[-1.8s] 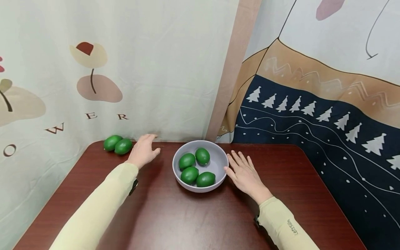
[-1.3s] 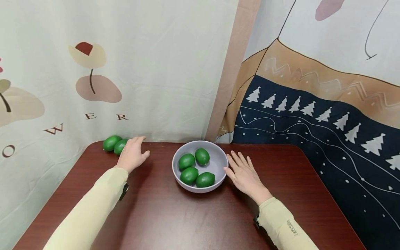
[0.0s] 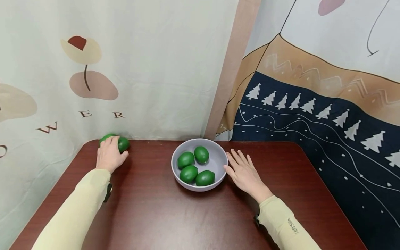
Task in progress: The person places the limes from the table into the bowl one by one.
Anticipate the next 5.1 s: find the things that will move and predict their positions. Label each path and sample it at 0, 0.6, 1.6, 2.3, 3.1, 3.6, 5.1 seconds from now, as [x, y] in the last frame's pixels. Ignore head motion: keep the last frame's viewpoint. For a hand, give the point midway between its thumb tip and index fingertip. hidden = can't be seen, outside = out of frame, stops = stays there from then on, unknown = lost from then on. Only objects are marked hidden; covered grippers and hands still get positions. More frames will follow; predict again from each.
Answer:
green lime: [121, 144] [121, 144] [125, 145] [130, 149] [140, 152] [142, 154] [153, 156]
left hand: [116, 144] [114, 145] [119, 147] [125, 150] [133, 153] [135, 154] [146, 156]

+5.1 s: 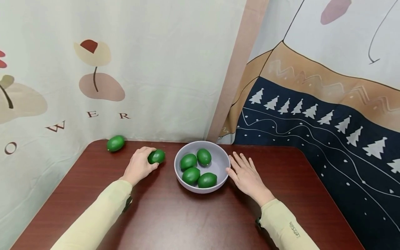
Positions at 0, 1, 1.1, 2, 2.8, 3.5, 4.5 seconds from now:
green lime: [156, 157] [160, 148] [161, 148] [174, 146] [186, 146] [197, 152] [204, 157]
left hand: [150, 157] [156, 149] [157, 148] [170, 147] [182, 147] [193, 152] [200, 157]

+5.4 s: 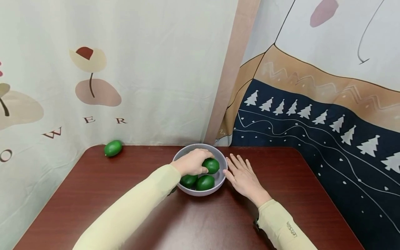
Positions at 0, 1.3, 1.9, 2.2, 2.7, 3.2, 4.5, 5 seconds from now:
left hand: [206, 165] [211, 167] [212, 166] [211, 165] [208, 164] [204, 163] [183, 157] [174, 156]

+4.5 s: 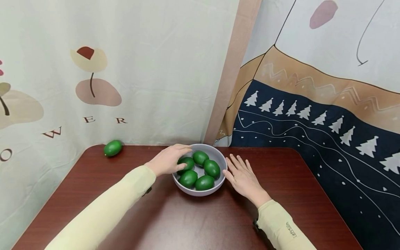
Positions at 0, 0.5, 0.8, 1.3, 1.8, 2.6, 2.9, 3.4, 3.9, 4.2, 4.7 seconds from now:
left hand: [183, 157] [174, 156] [170, 154] [163, 152] [157, 152] [145, 150] [140, 150] [134, 149] [129, 148] [126, 147] [118, 147]

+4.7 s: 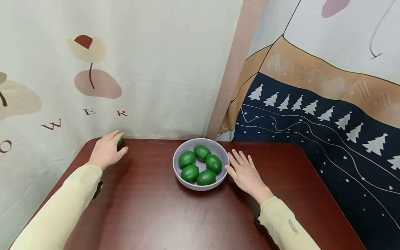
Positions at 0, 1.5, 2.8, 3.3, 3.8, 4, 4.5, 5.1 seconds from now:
left hand: [119, 140] [108, 141] [110, 141] [111, 140] [110, 141] [110, 141] [111, 142] [113, 144]

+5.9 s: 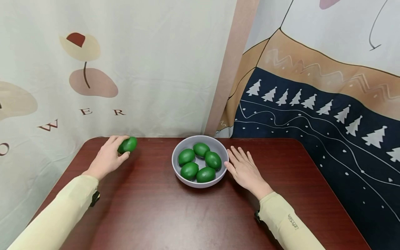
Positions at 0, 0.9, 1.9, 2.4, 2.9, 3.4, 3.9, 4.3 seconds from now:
green lime: [127, 145] [139, 145] [151, 147] [158, 147] [162, 147] [167, 147] [171, 147] [176, 148]
left hand: [122, 145] [134, 146] [146, 148] [153, 148] [157, 148] [162, 148] [166, 148] [172, 148]

